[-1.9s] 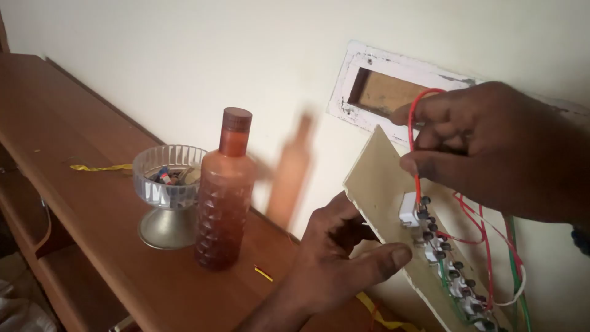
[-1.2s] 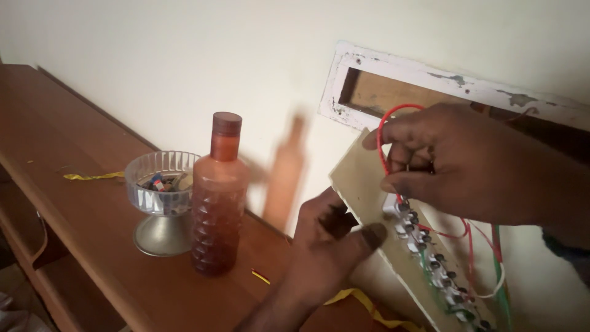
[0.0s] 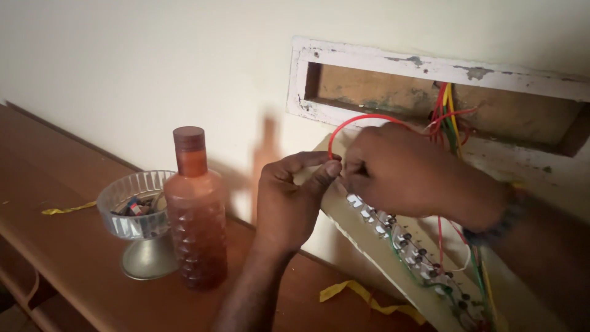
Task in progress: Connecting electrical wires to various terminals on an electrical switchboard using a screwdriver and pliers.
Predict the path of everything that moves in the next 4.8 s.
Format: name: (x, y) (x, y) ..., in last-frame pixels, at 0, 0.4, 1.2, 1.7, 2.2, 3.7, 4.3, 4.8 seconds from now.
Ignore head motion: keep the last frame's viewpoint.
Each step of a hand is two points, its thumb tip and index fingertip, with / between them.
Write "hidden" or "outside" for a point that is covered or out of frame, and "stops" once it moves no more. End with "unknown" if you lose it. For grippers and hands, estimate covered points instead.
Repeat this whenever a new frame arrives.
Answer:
thick red wire: (360, 117) (363, 124) (373, 129) (368, 125) (370, 130) (363, 130) stops
yellow screwdriver: hidden (473, 154) (430, 160) (421, 163) (416, 169) (405, 165) (399, 169) (397, 169)
left hand: (337, 164)/(341, 161) (336, 168)/(337, 172) (341, 175)/(343, 176) (343, 164)/(345, 166) (342, 164)/(336, 166) (337, 172)/(332, 175) (335, 170)/(332, 172) (330, 168)/(326, 174)
right hand: (349, 182)/(361, 187) (480, 157)/(480, 127) (441, 152)/(456, 118) (435, 152)/(450, 126) (431, 163)/(445, 132) (426, 156)/(414, 117) (408, 152)/(415, 144) (402, 163)/(393, 155)

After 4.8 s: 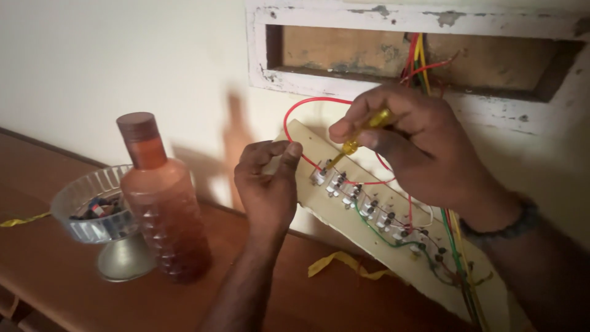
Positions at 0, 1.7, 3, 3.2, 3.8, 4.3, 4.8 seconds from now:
cream switchboard panel: (396, 226) (394, 234) (403, 241) (396, 238) (385, 240) (390, 236) (408, 252)
thick red wire: (318, 99) (364, 136) stops
yellow screwdriver: (358, 140) hidden (568, 263) (559, 265) hidden hidden outside
bundle of long colored wires: (454, 231) (399, 212) (441, 227) (430, 225) (390, 218) (361, 231) (363, 235)
green wire: hidden (392, 176) (430, 177) (421, 175) (389, 172) (371, 179) (374, 185)
left hand: (294, 147)/(292, 153) (424, 285)/(419, 278) outside/(466, 287) outside/(478, 302) outside outside outside
right hand: (363, 133)/(352, 125) outside (527, 256)/(526, 255) (525, 262)/(525, 261) (516, 303)/(520, 313) outside outside

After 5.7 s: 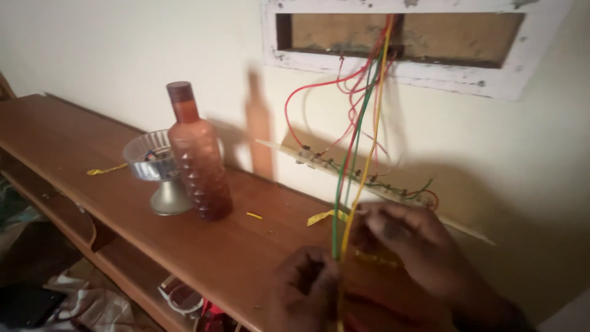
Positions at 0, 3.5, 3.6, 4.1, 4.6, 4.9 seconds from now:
red-handled pliers: (361, 302) hidden (460, 249) (475, 258) (494, 223) (493, 227)
bundle of long colored wires: (354, 175) (393, 131) (395, 133) (400, 124) (401, 118) (405, 121)
green wire: (353, 138) (402, 108) (402, 107) (405, 107) (409, 103) (415, 106)
left hand: (333, 268)/(333, 267) (466, 203)/(454, 197) (463, 206)/(449, 201) (481, 189)/(470, 185) (500, 175)/(498, 174) (502, 176)/(495, 172)

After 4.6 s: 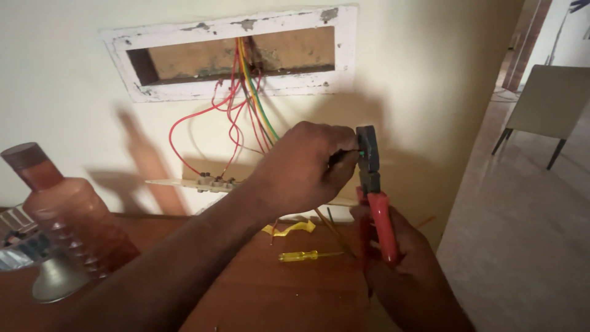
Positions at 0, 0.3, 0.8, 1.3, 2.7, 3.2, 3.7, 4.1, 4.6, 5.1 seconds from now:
red-handled pliers: (374, 196) (377, 198) (372, 206) (369, 214) hidden hidden hidden hidden hidden hidden
bundle of long colored wires: (265, 129) (270, 131) (258, 131) (258, 125) (256, 183) stops
green wire: (262, 115) (268, 117) (260, 117) (249, 122) (247, 130) (246, 132) (251, 139) (253, 139) (246, 136) (245, 139)
left hand: (351, 160)/(351, 159) (353, 160)/(348, 159) (350, 182)/(347, 173) (324, 179)/(295, 163) (307, 174)/(314, 173) (310, 179)/(312, 178) (305, 193)/(302, 189) (304, 194)/(303, 186) (306, 184)/(299, 183) (302, 186)/(296, 187)
right hand: (364, 260)/(354, 208) (369, 260)/(364, 233) (378, 269)/(366, 234) (361, 285)/(352, 257) (332, 163)/(326, 157) (330, 164)/(324, 161) (331, 175)/(335, 176) (331, 182)/(332, 180) (325, 183)/(321, 173) (325, 181)/(317, 161)

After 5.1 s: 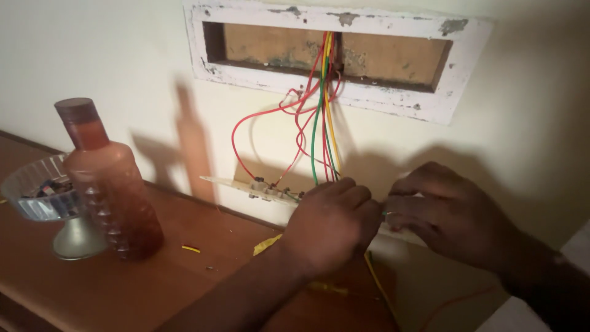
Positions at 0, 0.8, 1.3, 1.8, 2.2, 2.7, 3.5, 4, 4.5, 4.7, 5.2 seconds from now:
cream switchboard panel: (295, 198) (295, 198) (321, 236) (343, 233) (341, 219) (320, 231) (317, 230) (314, 235) stops
yellow screwdriver: (332, 289) (332, 289) (382, 270) (443, 246) (504, 223) (426, 194) (415, 192) (414, 191) (416, 193) stops
green wire: (313, 149) (317, 168) stops
left hand: (369, 224)/(363, 224) (332, 242)/(317, 235) (343, 223)/(312, 213) (350, 249)/(335, 224) (347, 256)/(342, 236) (344, 260)/(334, 239) (342, 259)/(333, 242) (344, 261)/(337, 241) (342, 259)/(331, 235) (342, 258)/(332, 236) (343, 259)/(332, 240)
right hand: (397, 224)/(394, 199) (402, 300)/(391, 291) (341, 309)/(330, 294) outside/(459, 319) (496, 235)/(518, 189) (422, 201)/(446, 155) (417, 200)/(424, 152) (416, 200)/(423, 152) (418, 201)/(425, 155) stops

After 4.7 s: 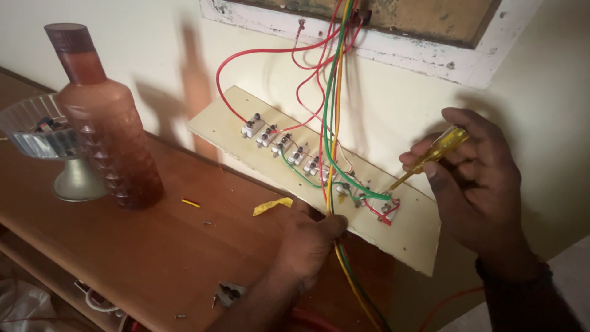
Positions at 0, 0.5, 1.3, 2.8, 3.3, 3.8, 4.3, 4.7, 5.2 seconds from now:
cream switchboard panel: (319, 175) (320, 174) (321, 176) (308, 172) (307, 172) (308, 169) (310, 157) stops
yellow screwdriver: (430, 157) (432, 157) (436, 158) (389, 160) (395, 163) (392, 161) (395, 170) (404, 176) hidden
green wire: (324, 123) (324, 123) (324, 123) (344, 124) (352, 122) (353, 119) (338, 118) (340, 120) (349, 128)
left hand: (343, 218)/(335, 197) (344, 220)/(334, 202) (345, 220)/(338, 199) (336, 223)/(328, 195) (338, 223)/(328, 191) (338, 221)/(333, 196) (343, 221)/(344, 208) stops
right hand: (431, 164)/(449, 115) (432, 165)/(450, 115) (448, 148)/(451, 110) (359, 180)/(377, 182) (366, 178)/(371, 182) (368, 176)/(369, 175) (380, 187)/(380, 179) (383, 189)/(385, 185) (386, 198)/(385, 196)

